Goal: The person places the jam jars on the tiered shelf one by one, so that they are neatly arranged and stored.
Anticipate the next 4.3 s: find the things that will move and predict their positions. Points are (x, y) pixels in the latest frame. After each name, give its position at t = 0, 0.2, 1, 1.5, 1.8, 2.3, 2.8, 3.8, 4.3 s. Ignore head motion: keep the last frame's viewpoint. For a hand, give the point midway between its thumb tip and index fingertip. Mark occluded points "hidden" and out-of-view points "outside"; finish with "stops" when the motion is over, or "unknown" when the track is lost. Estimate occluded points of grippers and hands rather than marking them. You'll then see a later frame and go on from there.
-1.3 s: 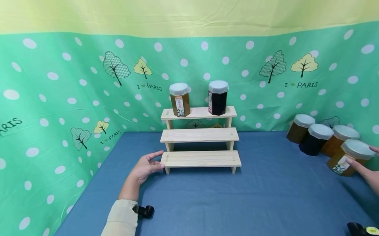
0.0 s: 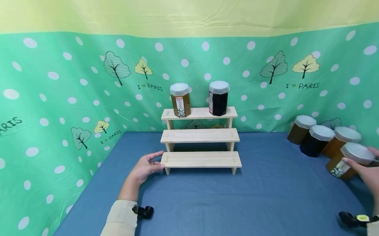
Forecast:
golden jam jar with floral label: (349, 161) (346, 161) (333, 160) (325, 159) (320, 158) (309, 157) (298, 155) (270, 153) (255, 152)
right hand: (365, 152) (362, 155) (345, 152) (337, 150) (331, 149) (318, 150) (306, 148) (278, 145) (260, 144)

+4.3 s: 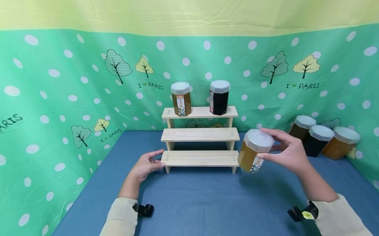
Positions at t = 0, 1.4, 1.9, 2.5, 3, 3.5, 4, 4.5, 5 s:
golden jam jar with floral label: (255, 151) (217, 135) (207, 129) (196, 126) (189, 122) (185, 122) stops
right hand: (260, 143) (216, 126) (206, 120) (194, 116) (186, 112) (181, 112) (180, 112) (188, 114) (197, 118)

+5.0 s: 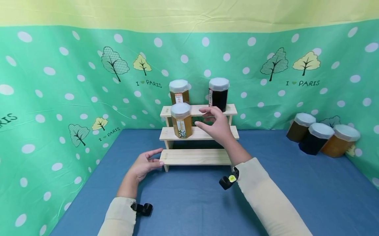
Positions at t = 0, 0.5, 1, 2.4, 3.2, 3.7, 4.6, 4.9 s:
right hand: (195, 116) (206, 121) (219, 128) (273, 135) (306, 133) (320, 133) stops

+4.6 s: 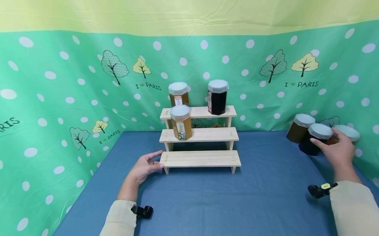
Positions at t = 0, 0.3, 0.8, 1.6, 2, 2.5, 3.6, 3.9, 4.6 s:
dark purple jam jar: (315, 139) (313, 139) (310, 140) (303, 146) (298, 147) (293, 147) (277, 146) (271, 144) (251, 135)
right hand: (325, 134) (322, 135) (317, 134) (308, 140) (304, 140) (298, 140) (281, 138) (275, 135) (253, 126)

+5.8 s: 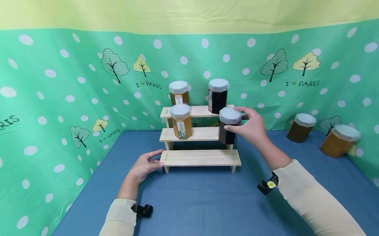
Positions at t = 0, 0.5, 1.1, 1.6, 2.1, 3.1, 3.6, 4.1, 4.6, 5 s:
dark purple jam jar: (229, 126) (223, 122) stops
right hand: (229, 117) (221, 114) (219, 113) (224, 115) (236, 119) (272, 120) (290, 122) (303, 125) (308, 124) (310, 123)

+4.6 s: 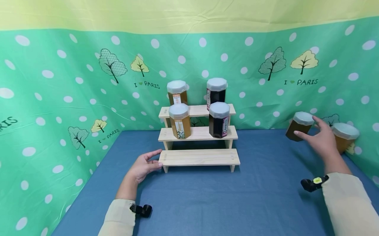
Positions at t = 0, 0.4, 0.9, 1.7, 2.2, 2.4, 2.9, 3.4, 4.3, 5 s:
olive-brown jam jar: (300, 127) (300, 127) (299, 126) (297, 126) (297, 128) (297, 128) (298, 128) (298, 128) (293, 134) (287, 142)
right hand: (307, 123) (308, 122) (306, 119) (309, 119) (307, 122) (308, 122) (309, 121) (308, 121) (303, 127) (294, 133)

